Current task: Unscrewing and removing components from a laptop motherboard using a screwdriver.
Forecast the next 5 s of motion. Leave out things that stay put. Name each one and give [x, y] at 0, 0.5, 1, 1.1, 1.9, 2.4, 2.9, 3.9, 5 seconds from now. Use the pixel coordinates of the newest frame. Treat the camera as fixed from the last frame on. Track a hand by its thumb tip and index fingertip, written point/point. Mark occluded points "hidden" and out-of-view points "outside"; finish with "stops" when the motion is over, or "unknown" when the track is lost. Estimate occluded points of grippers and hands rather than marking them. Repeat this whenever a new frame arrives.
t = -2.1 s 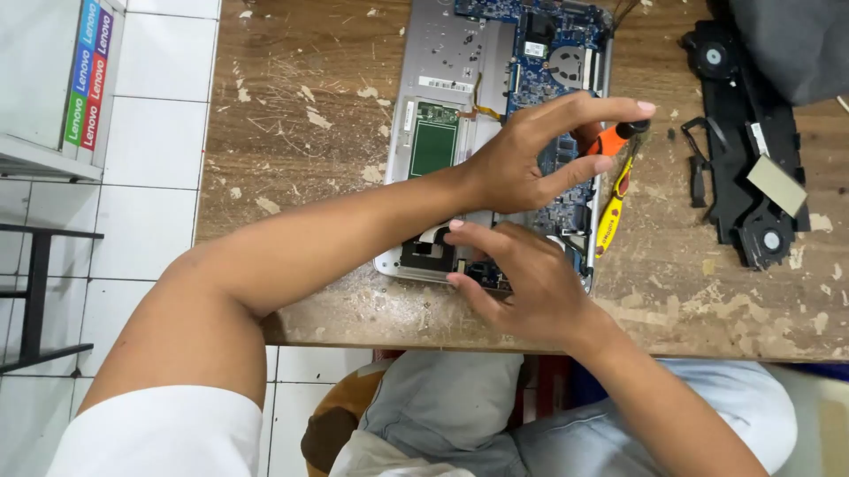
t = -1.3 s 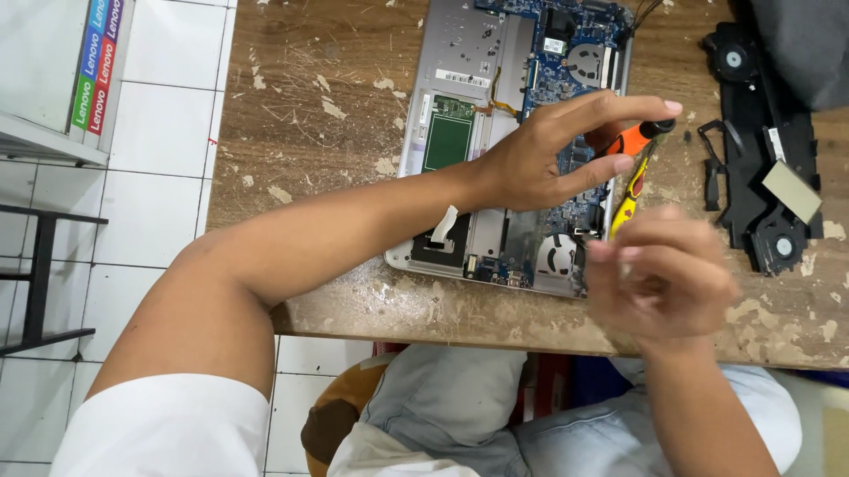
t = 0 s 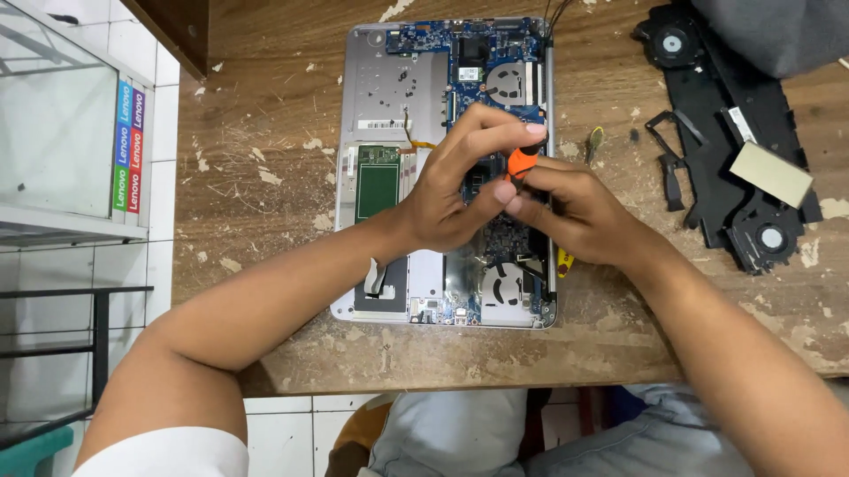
right hand: [507, 202]/[523, 214] [505, 208]/[542, 219] [506, 210]/[492, 198] [504, 211]/[488, 194] [501, 201]/[510, 185] [499, 201]/[500, 186] [502, 207]/[513, 207] [508, 203]/[488, 197] [499, 210]/[508, 192]

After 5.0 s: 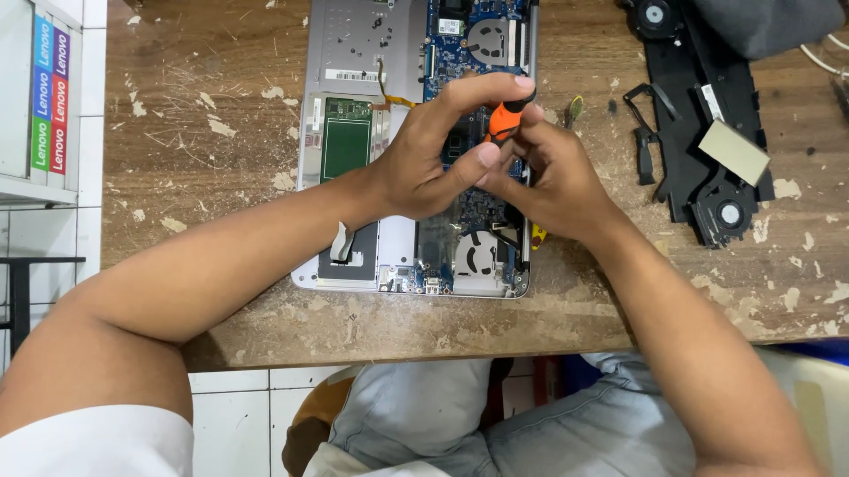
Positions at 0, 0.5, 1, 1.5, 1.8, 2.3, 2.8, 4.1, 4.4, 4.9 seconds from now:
orange and black screwdriver: [501, 127] [503, 125] [500, 120] [501, 122] [501, 120] [499, 121] [501, 125] [502, 133] [501, 140] [501, 145]
left hand: [490, 142]/[515, 90] [490, 144]/[519, 84] [489, 137]/[520, 79] [489, 137]/[521, 78] [489, 135]/[518, 76] [488, 135]/[519, 77] [488, 138]/[518, 82] [490, 154]/[519, 99] [492, 162]/[525, 108] [495, 170]/[525, 117]
right hand: [479, 175]/[489, 155] [478, 170]/[483, 155] [488, 166]/[491, 174] [491, 168]/[486, 167] [475, 170]/[482, 161] [485, 169]/[500, 178] [479, 172]/[496, 174] [474, 176]/[480, 159] [474, 175]/[479, 162] [475, 176]/[484, 165]

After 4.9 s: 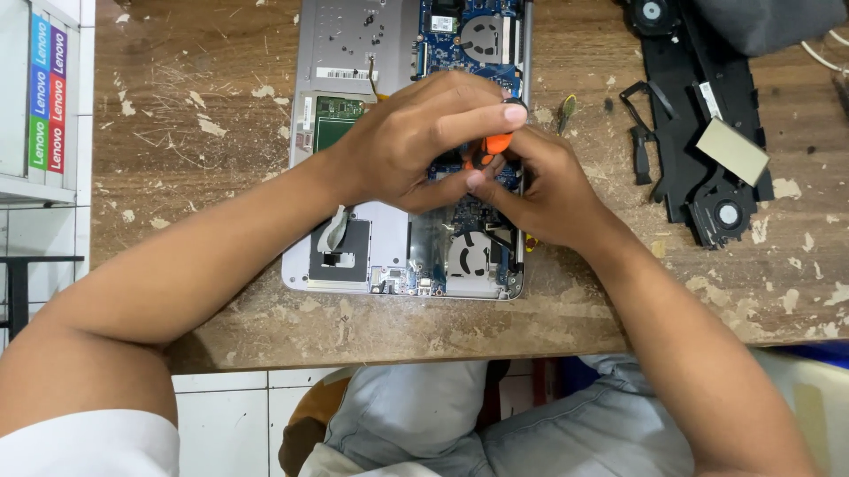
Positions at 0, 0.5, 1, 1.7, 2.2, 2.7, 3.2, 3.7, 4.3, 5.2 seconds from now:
left hand: [485, 171]/[514, 118] [497, 173]/[510, 106] [496, 164]/[512, 112] [495, 159]/[511, 106] [495, 161]/[509, 105] [496, 160]/[511, 103] stops
right hand: [466, 176]/[476, 166] [480, 170]/[474, 163] [476, 167]/[464, 164] [476, 175]/[461, 156] [474, 175]/[459, 161] [472, 175]/[455, 170] [474, 175]/[456, 162] [474, 176]/[461, 165] [475, 175]/[461, 170] [472, 169]/[476, 155]

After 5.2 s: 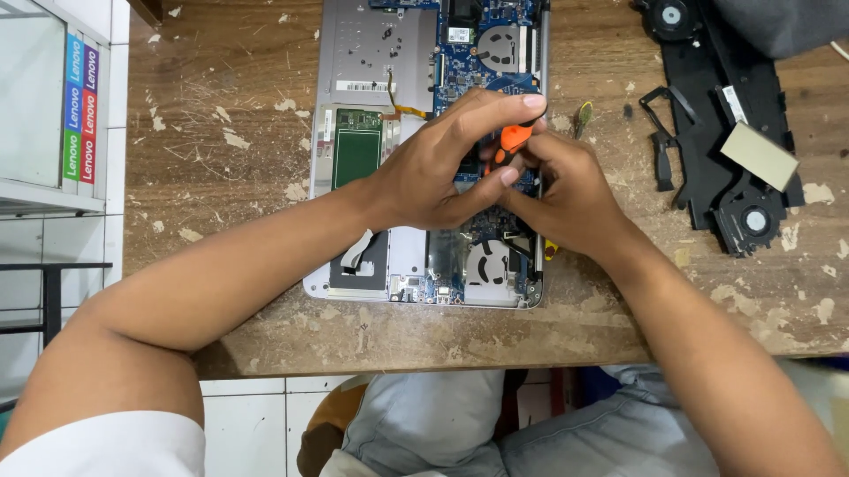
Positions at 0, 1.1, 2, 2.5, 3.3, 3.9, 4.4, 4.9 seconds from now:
orange and black screwdriver: [509, 143] [471, 87] [473, 89] [474, 88] [472, 87] [472, 92] [466, 153] [380, 266]
left hand: [515, 165]/[528, 108] [467, 85]/[451, 18] [470, 92]/[456, 21] [469, 91]/[453, 21] [467, 91]/[452, 19] [467, 95]/[450, 26] [469, 161]/[459, 110] [394, 274]/[399, 323]
right hand: [488, 178]/[492, 164] [498, 174]/[484, 126] [485, 191]/[483, 132] [486, 193]/[484, 133] [485, 193]/[481, 134] [483, 195]/[480, 138] [491, 194]/[481, 139] [411, 146]/[391, 91]

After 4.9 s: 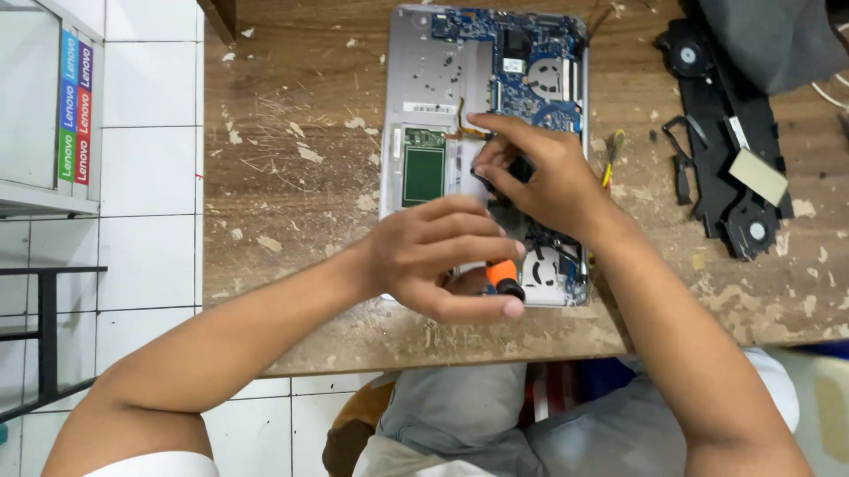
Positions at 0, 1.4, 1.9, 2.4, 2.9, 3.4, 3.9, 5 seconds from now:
orange and black screwdriver: [500, 274] [502, 263] [512, 276] [525, 247] [521, 239] [507, 263] [519, 230] [522, 216]
left hand: [507, 280]/[529, 319] [444, 270]/[448, 223] [454, 329]/[441, 285] [468, 279]/[452, 260] [475, 281]/[466, 255] [515, 279]/[544, 254] [523, 252]/[556, 220] [513, 222]/[554, 195]
right hand: [476, 167]/[466, 122] [481, 285]/[488, 267] [480, 297]/[494, 280] [490, 268]/[499, 258] [489, 265]/[499, 251] [491, 274]/[494, 267] [495, 246]/[503, 238] [502, 235]/[521, 231]

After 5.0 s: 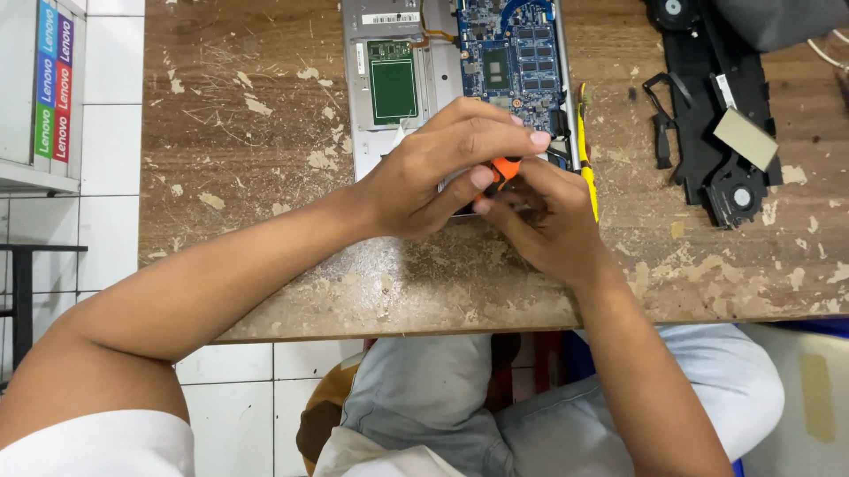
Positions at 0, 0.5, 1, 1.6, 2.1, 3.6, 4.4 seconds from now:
orange and black screwdriver: [500, 172] [506, 170] [514, 176] [497, 186] [497, 192] [500, 179] [502, 181]
left hand: [486, 171]/[533, 143] [504, 205]/[535, 180] [510, 189]/[516, 102] [518, 226]/[513, 187] [523, 221]/[498, 196] [512, 200]/[530, 178] [513, 202]/[507, 181]
right hand: [480, 198]/[501, 196] [504, 203]/[489, 201] [503, 204]/[481, 203] [487, 206]/[501, 193] [483, 202]/[479, 203] [487, 206]/[464, 189] [477, 212]/[467, 178]

